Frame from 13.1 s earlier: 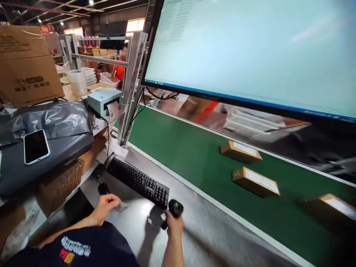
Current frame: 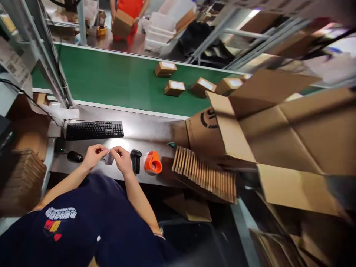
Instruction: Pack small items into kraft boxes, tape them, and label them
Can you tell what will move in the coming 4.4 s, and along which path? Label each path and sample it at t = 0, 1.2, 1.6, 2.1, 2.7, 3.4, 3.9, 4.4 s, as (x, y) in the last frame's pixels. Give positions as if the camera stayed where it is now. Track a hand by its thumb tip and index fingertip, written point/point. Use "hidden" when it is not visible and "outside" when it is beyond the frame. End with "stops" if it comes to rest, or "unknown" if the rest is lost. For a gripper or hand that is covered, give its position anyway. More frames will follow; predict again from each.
small clear plastic bag with item: (108, 157) (116, 151) stops
small kraft box: hidden hidden (127, 147) (110, 162) (111, 170) (112, 170) (114, 170) (115, 170)
left hand: (110, 151)/(106, 152) (110, 149)/(105, 144) (116, 146)/(114, 141) (94, 163)/(101, 154) (101, 168)/(101, 159) (101, 173)/(105, 167) (105, 169)/(105, 167) (108, 165)/(108, 160)
right hand: (108, 149)/(107, 152) (203, 156)/(200, 157) (149, 154)/(148, 153) (122, 158)/(126, 158) (121, 163)/(121, 165) (124, 174)/(119, 169) (126, 169)/(125, 165) (146, 162)/(146, 164)

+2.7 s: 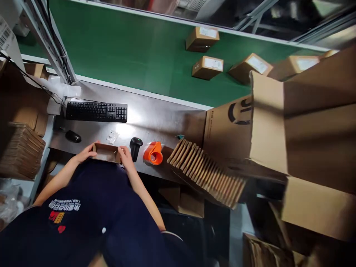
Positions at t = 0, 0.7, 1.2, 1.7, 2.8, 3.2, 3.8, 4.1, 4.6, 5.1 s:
orange tape dispenser: (154, 154) (154, 154) (154, 154) (152, 148) (124, 157) (121, 156) (114, 156) (115, 156) (112, 154) (112, 153)
left hand: (96, 150)/(99, 141) (96, 155)/(102, 149) (100, 151)/(102, 150) (104, 148)/(105, 143) (83, 138)/(85, 143) (106, 145)/(107, 142) (103, 147)/(101, 151) (96, 144)/(95, 147) (100, 147)/(99, 151) (98, 150)/(104, 146)
right hand: (118, 147)/(118, 150) (120, 159)/(115, 154) (122, 154)/(123, 151) (145, 151)/(146, 152) (124, 163)/(128, 163) (122, 165)/(123, 163) (116, 163)/(119, 162) (115, 161)/(120, 163) (111, 159)/(119, 161) (111, 158)/(117, 160)

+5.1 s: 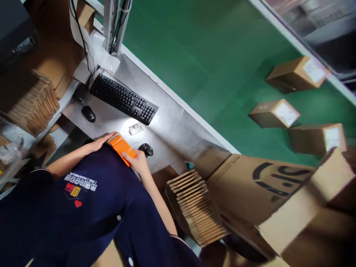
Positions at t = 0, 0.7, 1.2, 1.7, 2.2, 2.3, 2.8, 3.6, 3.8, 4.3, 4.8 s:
small clear plastic bag with item: (135, 129) (135, 129) (135, 129) (135, 129) (135, 129) (135, 129) (138, 127) (120, 140) (120, 140) hidden hidden
orange tape dispenser: (123, 148) (133, 160) (130, 154) (128, 150) (150, 144) (167, 146) (163, 152) stops
small kraft box: (113, 139) (116, 141) (110, 130) (110, 129) (108, 126) (109, 126) (108, 132) (119, 140) stops
left hand: (109, 137)/(115, 135) (110, 143)/(115, 133) (109, 145)/(119, 136) (110, 140)/(122, 141) (118, 144)/(122, 144) (119, 144)/(121, 146) (101, 135)/(103, 115) (109, 140)/(118, 124) (115, 135)/(118, 127) (105, 137)/(114, 134) (115, 134)/(115, 132)
right hand: (121, 153)/(124, 157) (130, 164)/(134, 169) (129, 161)/(130, 162) (125, 152)/(130, 155) (142, 147)/(145, 150) (155, 147)/(158, 150) (143, 133)/(140, 126) (131, 143)/(135, 136) (124, 143)/(128, 137) (125, 153)/(124, 144) (140, 148)/(146, 145)

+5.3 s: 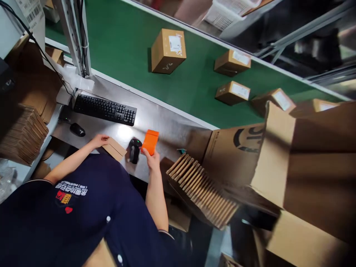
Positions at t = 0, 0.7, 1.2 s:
orange tape dispenser: (150, 142) (134, 149) (120, 154)
left hand: (111, 144)/(111, 137) (110, 139)/(108, 142) (100, 136)/(99, 139)

